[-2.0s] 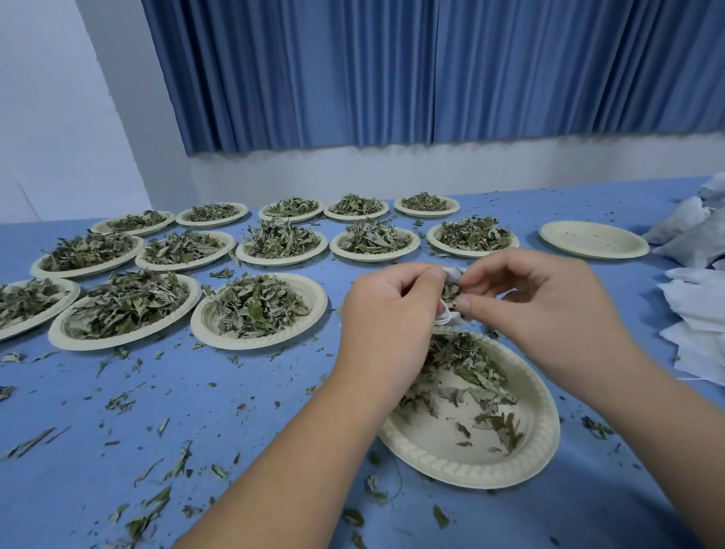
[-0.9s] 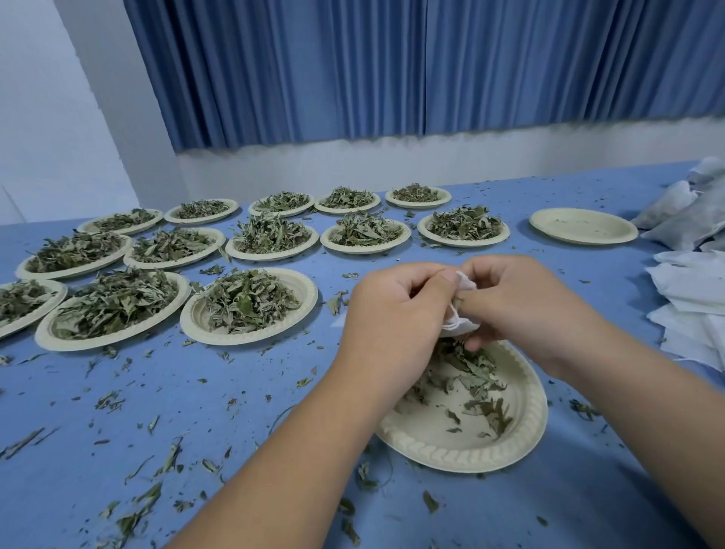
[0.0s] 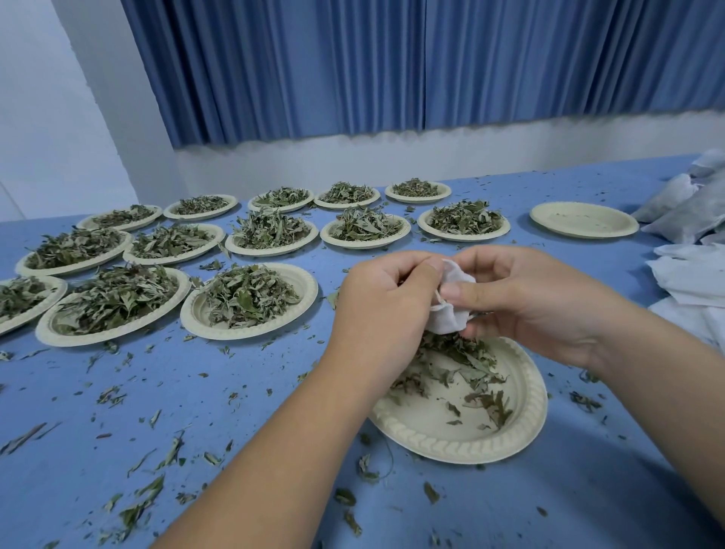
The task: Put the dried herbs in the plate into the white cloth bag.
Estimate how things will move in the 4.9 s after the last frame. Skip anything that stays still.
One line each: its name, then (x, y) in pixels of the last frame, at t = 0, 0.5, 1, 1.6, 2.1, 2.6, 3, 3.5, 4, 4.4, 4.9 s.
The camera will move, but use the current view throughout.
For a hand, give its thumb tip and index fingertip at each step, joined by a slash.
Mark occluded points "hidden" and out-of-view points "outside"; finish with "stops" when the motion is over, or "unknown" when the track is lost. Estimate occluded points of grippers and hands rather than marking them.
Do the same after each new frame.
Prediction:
white cloth drawstring bag: (449, 300) (448, 297) (369, 248) (367, 247) (380, 254) (388, 260) (394, 265) (400, 277) (415, 291) (424, 300) (439, 299)
bunch of dried herbs: (455, 369) (455, 369) (455, 369) (394, 368) (421, 379) (395, 390) (396, 389) (448, 300) (430, 286) (432, 284) (464, 276)
left hand: (432, 264)/(463, 276) (437, 266)/(466, 275) (332, 212)/(358, 223) (330, 213)/(353, 221) (347, 224)/(369, 224) (355, 227)/(380, 228) (361, 233)/(380, 231) (371, 239)/(389, 249) (406, 250)/(431, 263) (421, 257)/(444, 270) (432, 255)/(448, 280)
right hand: (442, 298)/(427, 283) (434, 294)/(439, 291) (381, 345)/(395, 297) (366, 397)/(361, 344) (404, 411)/(383, 350) (382, 395)/(388, 384) (391, 383)/(395, 374) (467, 316)/(439, 284) (427, 292)/(418, 262) (428, 290)/(413, 283) (436, 279)/(439, 271)

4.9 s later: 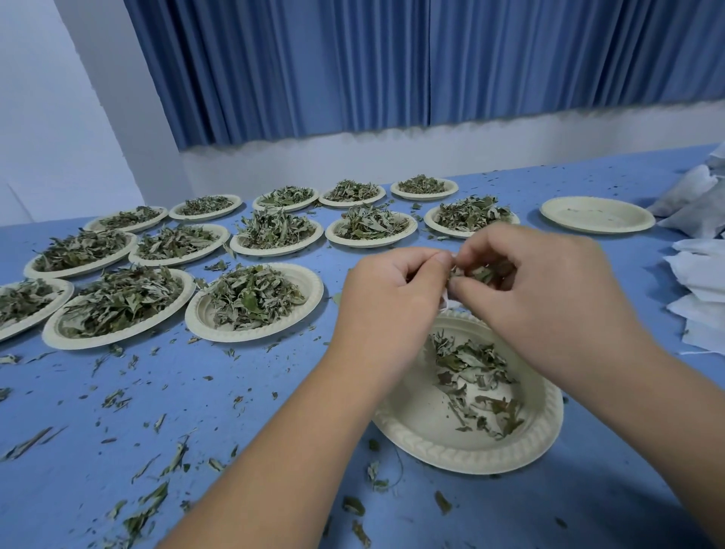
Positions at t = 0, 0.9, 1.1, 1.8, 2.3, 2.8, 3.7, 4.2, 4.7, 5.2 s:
white cloth drawstring bag: (449, 299) (433, 293) (437, 298) (443, 292) (456, 293) (448, 289) (401, 268) (402, 266) (405, 260) (420, 282)
bunch of dried herbs: (476, 275) (452, 273) (450, 274) (447, 276) (474, 382) (474, 382) (458, 398) (449, 390) (419, 404) (447, 363)
left hand: (441, 254)/(458, 279) (420, 247)/(445, 253) (426, 248)/(459, 260) (429, 251)/(457, 259) (439, 248)/(475, 261) (417, 243)/(449, 253) (369, 221)/(400, 228) (369, 219)/(401, 226) (370, 220)/(394, 223) (388, 244)/(403, 247)
right hand: (446, 278)/(449, 270) (445, 290)/(424, 248) (442, 291)/(431, 258) (440, 289)/(442, 277) (439, 284)/(450, 257) (459, 263)/(450, 256) (454, 422)/(407, 384) (424, 448)/(392, 336) (392, 424)/(368, 397) (414, 383)/(424, 392)

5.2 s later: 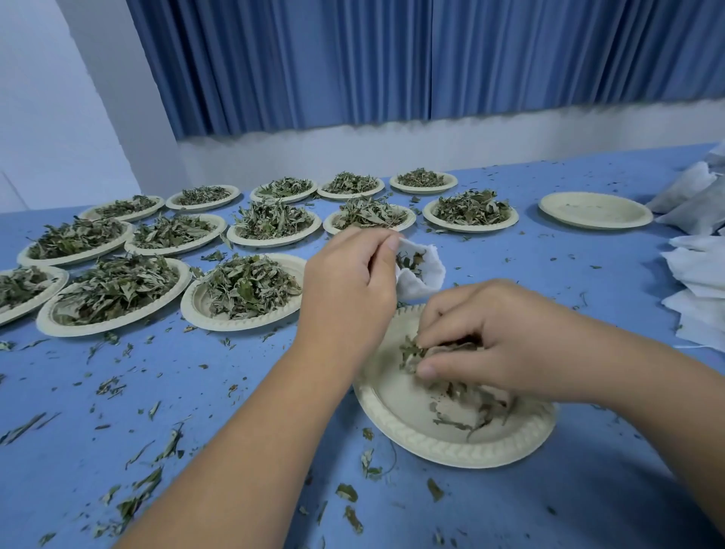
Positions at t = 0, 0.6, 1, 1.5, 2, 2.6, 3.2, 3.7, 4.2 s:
white cloth drawstring bag: (417, 273) (435, 292) (454, 309) (450, 305) (446, 302) (445, 302) (441, 299) stops
bunch of dried herbs: (442, 353) (461, 283) (467, 299) (470, 287) (463, 281) (453, 285) (442, 279) stops
left hand: (385, 234)/(400, 237) (428, 250)/(430, 277) (448, 264)/(446, 296) (439, 258)/(453, 289) (432, 253)/(450, 285) (434, 253)/(448, 283) (427, 251)/(449, 275) (430, 245)/(454, 265) (429, 248)/(456, 268)
right hand: (409, 372)/(418, 382) (442, 289)/(448, 301) (449, 282)/(441, 300) (447, 295)/(442, 291) (446, 298)/(433, 274) (453, 294)/(446, 282) (443, 278)/(425, 267) (444, 288)/(439, 274) (435, 297)/(431, 277)

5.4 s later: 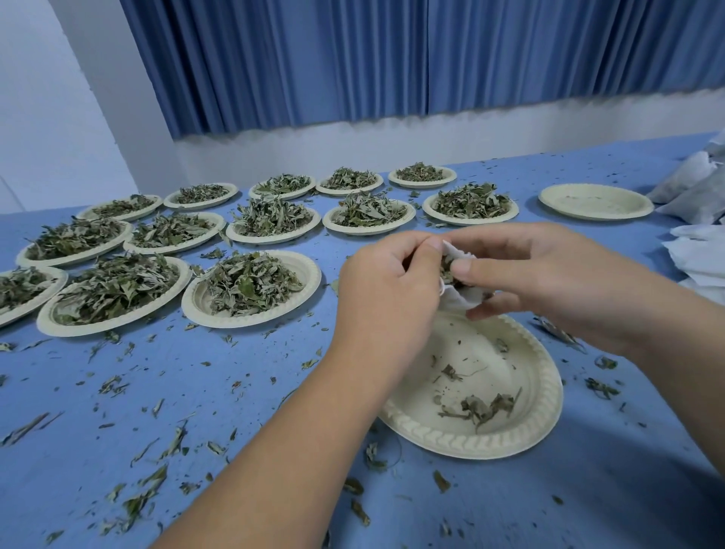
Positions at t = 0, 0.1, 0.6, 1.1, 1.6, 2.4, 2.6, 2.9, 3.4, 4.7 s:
white cloth drawstring bag: (457, 285) (457, 281) (474, 276) (474, 286) (410, 261) (405, 258) (405, 259) (403, 260) (407, 261) (451, 277)
bunch of dried herbs: (449, 272) (450, 266) (436, 260) (423, 254) (409, 249) (404, 247) (402, 247) (401, 246) (405, 248) (453, 264)
left hand: (433, 239)/(462, 252) (433, 238)/(465, 247) (462, 250)/(494, 267) (455, 248)/(484, 267) (381, 216)/(414, 226) (373, 214)/(403, 222) (371, 213)/(403, 221) (373, 211)/(403, 223) (375, 213)/(404, 220) (440, 236)/(467, 252)
right hand: (445, 273)/(421, 251) (445, 285)/(418, 252) (455, 277)/(447, 272) (445, 279)/(453, 271) (511, 385)/(451, 319) (450, 417)/(409, 357) (430, 411)/(392, 367) (439, 385)/(415, 347) (409, 391)/(414, 381) (448, 273)/(447, 277)

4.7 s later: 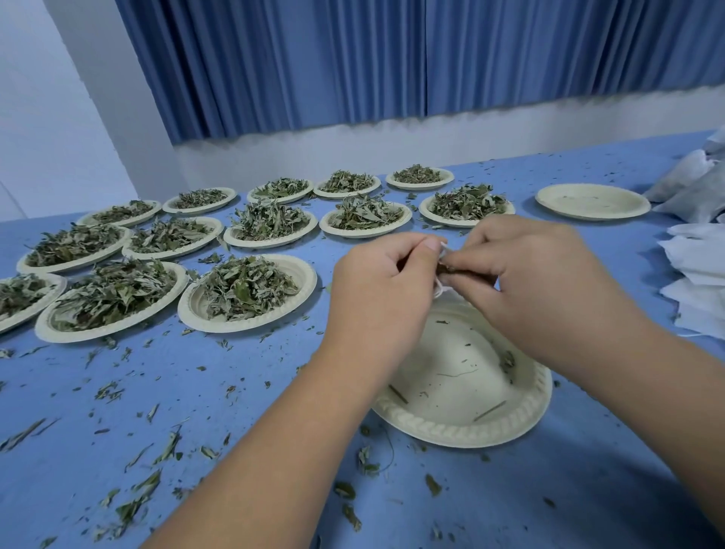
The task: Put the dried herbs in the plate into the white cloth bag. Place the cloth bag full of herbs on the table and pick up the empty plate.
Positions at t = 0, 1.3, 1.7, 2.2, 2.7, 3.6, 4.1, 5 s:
white cloth drawstring bag: (442, 280) (469, 287) (474, 282) (460, 276) (450, 234) outside outside outside
beige paper plate: (457, 371) (457, 371) (457, 371) (457, 371) (457, 371) (457, 371) (457, 371) (479, 302)
bunch of dried herbs: (444, 267) hidden hidden hidden (442, 229) hidden hidden hidden
left hand: (431, 239)/(457, 255) (452, 249)/(482, 263) (460, 245)/(491, 262) (437, 235)/(468, 248) (412, 203)/(447, 202) (690, 121)/(694, 123) (578, 183)/(587, 186) (431, 255)/(432, 255)
right hand: (439, 275)/(438, 280) (439, 279)/(441, 281) (445, 285)/(439, 277) (433, 267)/(429, 266) (440, 266)/(424, 199) outside outside (552, 279)/(577, 303)

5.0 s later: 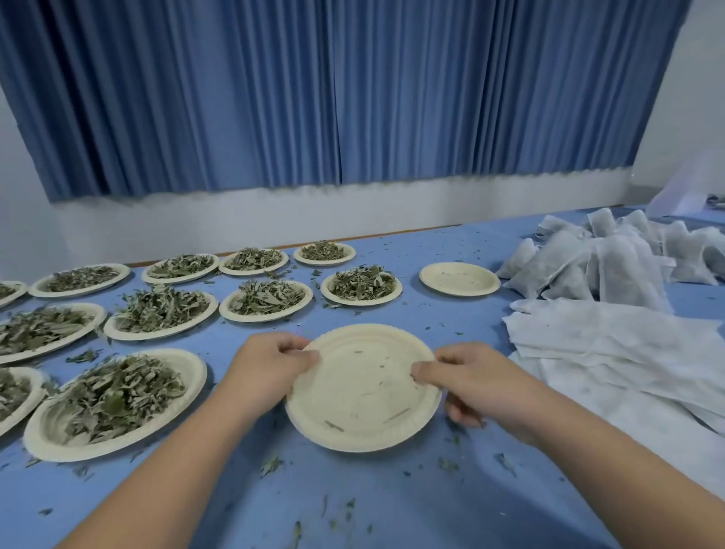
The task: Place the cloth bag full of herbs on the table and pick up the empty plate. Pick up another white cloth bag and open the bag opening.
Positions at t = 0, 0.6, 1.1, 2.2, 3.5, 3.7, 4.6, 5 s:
beige paper plate: (364, 387) (461, 271) (457, 276) stops
white cloth drawstring bag: hidden hidden hidden (467, 327) (281, 412) (330, 364) (539, 347) (539, 347)
white cloth drawstring bag: (674, 436) (674, 436) (674, 436) (674, 436) (674, 436) (674, 436) outside (704, 484)
left hand: (317, 349)/(319, 348) (341, 324)/(351, 329) (342, 332)/(355, 331) (323, 347)/(336, 338) (246, 410)/(260, 407) (308, 344)/(321, 354) (524, 388)/(532, 397) (450, 392)/(462, 396)
right hand: (411, 371)/(431, 390) (481, 281)/(482, 279) (486, 279)/(489, 272) (475, 303)/(488, 321) (320, 343)/(326, 348) (305, 405)/(316, 367) (612, 460)/(636, 443) (588, 422)/(612, 430)

